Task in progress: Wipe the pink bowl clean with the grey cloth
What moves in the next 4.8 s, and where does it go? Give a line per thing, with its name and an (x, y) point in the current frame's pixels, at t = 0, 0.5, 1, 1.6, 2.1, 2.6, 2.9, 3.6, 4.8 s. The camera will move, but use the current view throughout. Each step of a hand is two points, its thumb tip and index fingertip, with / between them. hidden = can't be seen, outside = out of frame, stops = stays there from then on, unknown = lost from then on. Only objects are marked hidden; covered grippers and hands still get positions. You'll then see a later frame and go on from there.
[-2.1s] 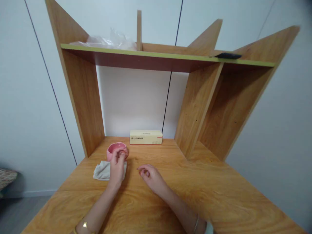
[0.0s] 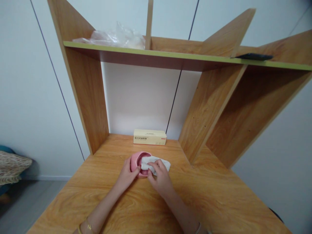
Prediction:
pink faceted bowl: (139, 163) (145, 166) (150, 168) (149, 169) (152, 164) (147, 166) (147, 169) (145, 169) (147, 168)
grey cloth: (156, 162) (155, 167) (162, 166) (159, 163) (162, 170) (161, 165) (160, 164) (157, 165) (160, 164)
left hand: (139, 167)/(136, 157) (146, 174)/(140, 157) (152, 180)/(146, 157) (150, 180)/(145, 157) (152, 180)/(144, 160) (146, 176)/(143, 165) (149, 177)/(144, 163) (140, 171)/(138, 156) (148, 180)/(142, 167)
right hand: (150, 170)/(147, 166) (155, 169)/(163, 155) (160, 166)/(165, 153) (159, 166)/(163, 152) (160, 168)/(166, 153) (158, 165)/(166, 155) (157, 166)/(164, 153) (155, 167)/(162, 154) (158, 166)/(167, 153)

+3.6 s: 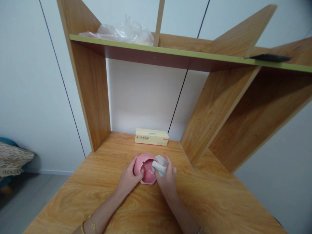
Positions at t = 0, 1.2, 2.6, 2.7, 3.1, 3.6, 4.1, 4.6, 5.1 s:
left hand: (142, 171)/(140, 155) (150, 180)/(144, 167) (151, 181)/(142, 156) (152, 181)/(141, 155) (149, 180)/(142, 155) (148, 183)/(146, 158) (149, 177)/(143, 160) (147, 174)/(143, 160) (146, 176)/(141, 160)

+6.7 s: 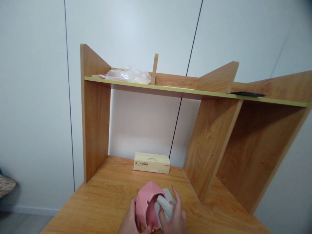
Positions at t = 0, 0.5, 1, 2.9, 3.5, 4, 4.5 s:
pink faceted bowl: (149, 205) (150, 212) (151, 203) (149, 205) (148, 214) (146, 204) (133, 190)
grey cloth: (165, 205) (165, 203) hidden (163, 213) (165, 207) (164, 207) hidden
left hand: (153, 225)/(145, 201) (150, 230)/(146, 204) (149, 223)/(140, 195) (150, 225)/(143, 196) (145, 225)/(142, 195) (148, 214)/(141, 203) (129, 193)/(132, 199)

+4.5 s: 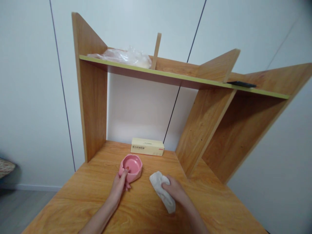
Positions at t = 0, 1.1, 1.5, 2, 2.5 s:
pink faceted bowl: (131, 167) (174, 173) stops
grey cloth: hidden (154, 207) (154, 207) (163, 208) (177, 223)
left hand: (128, 169)/(130, 174) (140, 178)/(141, 182) (140, 181)/(140, 183) (141, 184)/(141, 185) (142, 189)/(146, 188)

